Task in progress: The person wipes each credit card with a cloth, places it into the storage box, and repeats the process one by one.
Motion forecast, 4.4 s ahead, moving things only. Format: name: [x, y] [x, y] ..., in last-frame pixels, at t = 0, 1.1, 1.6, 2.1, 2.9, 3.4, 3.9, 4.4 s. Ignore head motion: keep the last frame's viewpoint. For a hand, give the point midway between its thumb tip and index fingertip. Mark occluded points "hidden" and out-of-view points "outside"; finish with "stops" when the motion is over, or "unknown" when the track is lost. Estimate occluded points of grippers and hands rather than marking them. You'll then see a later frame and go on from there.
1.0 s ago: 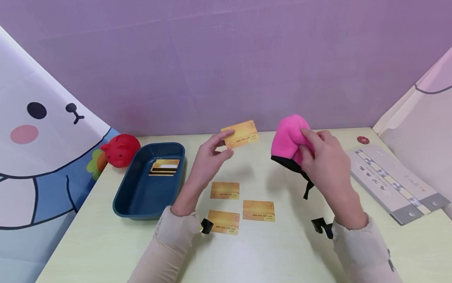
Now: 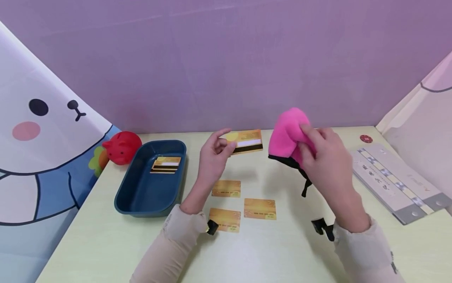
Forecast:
pink cloth with black trim: [290, 139] [280, 145] [277, 143] [250, 162] [262, 157] [272, 155] [288, 147] [286, 148]
gold credit card: [244, 142] [250, 146] [247, 148] hidden hidden [249, 155] [229, 142] [162, 151]
left hand: [234, 137] [240, 141] [238, 142] [246, 154] [247, 153] [245, 150] [214, 136] [151, 143]
right hand: [299, 134] [288, 140] [285, 141] [254, 161] [266, 155] [278, 150] [298, 141] [297, 142]

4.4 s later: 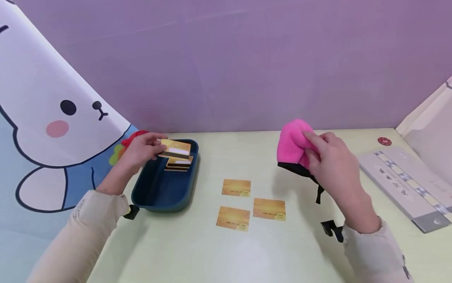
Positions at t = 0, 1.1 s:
gold credit card: [175, 149] [181, 163]
left hand: [165, 141] [178, 143]

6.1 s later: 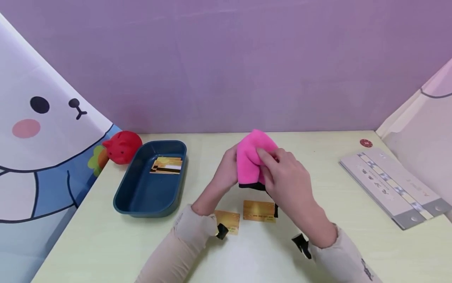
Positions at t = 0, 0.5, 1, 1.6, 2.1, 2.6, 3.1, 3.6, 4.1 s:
pink cloth with black trim: [254, 159] [263, 158] [279, 154] [296, 144] [298, 141] [296, 142] [263, 150] [275, 151] [297, 141]
gold credit card: hidden hidden [252, 151] [250, 133] [249, 135] [250, 141] [251, 147] [251, 153] [252, 141]
left hand: [253, 154] [249, 151] [242, 143] [239, 138] [239, 140] [240, 138] [254, 151] [252, 147] [237, 135]
right hand: [259, 160] [268, 156] [287, 148] [307, 138] [311, 135] [309, 135] [269, 152] [281, 148] [307, 136]

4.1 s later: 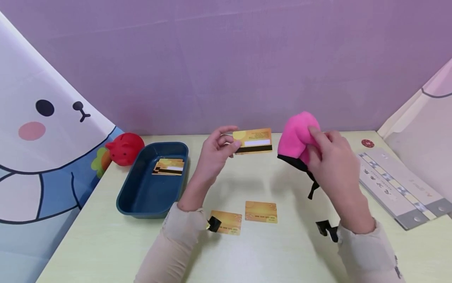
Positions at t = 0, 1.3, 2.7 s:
pink cloth with black trim: [298, 141] [279, 150] [298, 142]
gold credit card: [253, 141] [254, 151] [170, 160]
left hand: [238, 136] [250, 145] [160, 150]
right hand: [308, 137] [288, 146] [310, 135]

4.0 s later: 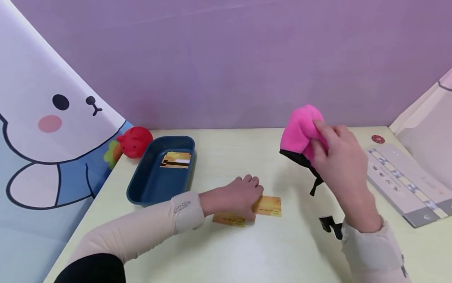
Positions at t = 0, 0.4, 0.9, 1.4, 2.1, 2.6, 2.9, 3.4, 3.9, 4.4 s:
pink cloth with black trim: [301, 136] [300, 137] [302, 136] [325, 132] [281, 141] [264, 155] [277, 152] [294, 139] [261, 150] [278, 146]
gold credit card: [267, 206] [268, 206] [272, 205] [265, 158] [258, 150] [255, 151] [254, 152] [254, 140] [254, 145] [254, 150]
left hand: [256, 206] [260, 204] [265, 207] [258, 154] [255, 143] [255, 151] [252, 145] [241, 135] [253, 148] [254, 143]
right hand: [314, 130] [313, 130] [316, 130] [340, 122] [290, 139] [269, 154] [284, 147] [304, 135] [266, 153] [285, 145]

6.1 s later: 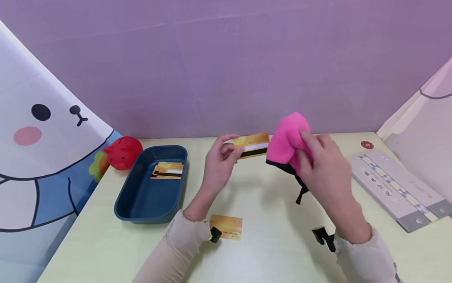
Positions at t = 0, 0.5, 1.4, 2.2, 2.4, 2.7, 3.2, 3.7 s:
pink cloth with black trim: [287, 143] [262, 156] [288, 148] [255, 160] [255, 160] [262, 156] [280, 149] [299, 141]
gold credit card: [251, 145] [252, 147] [254, 149] hidden hidden hidden [251, 153] [222, 129]
left hand: [240, 143] [251, 158] [241, 145] [248, 156] [247, 157] [249, 153] [243, 147] [205, 127]
right hand: [299, 141] [265, 159] [298, 143] [260, 163] [258, 164] [266, 160] [290, 149] [312, 140]

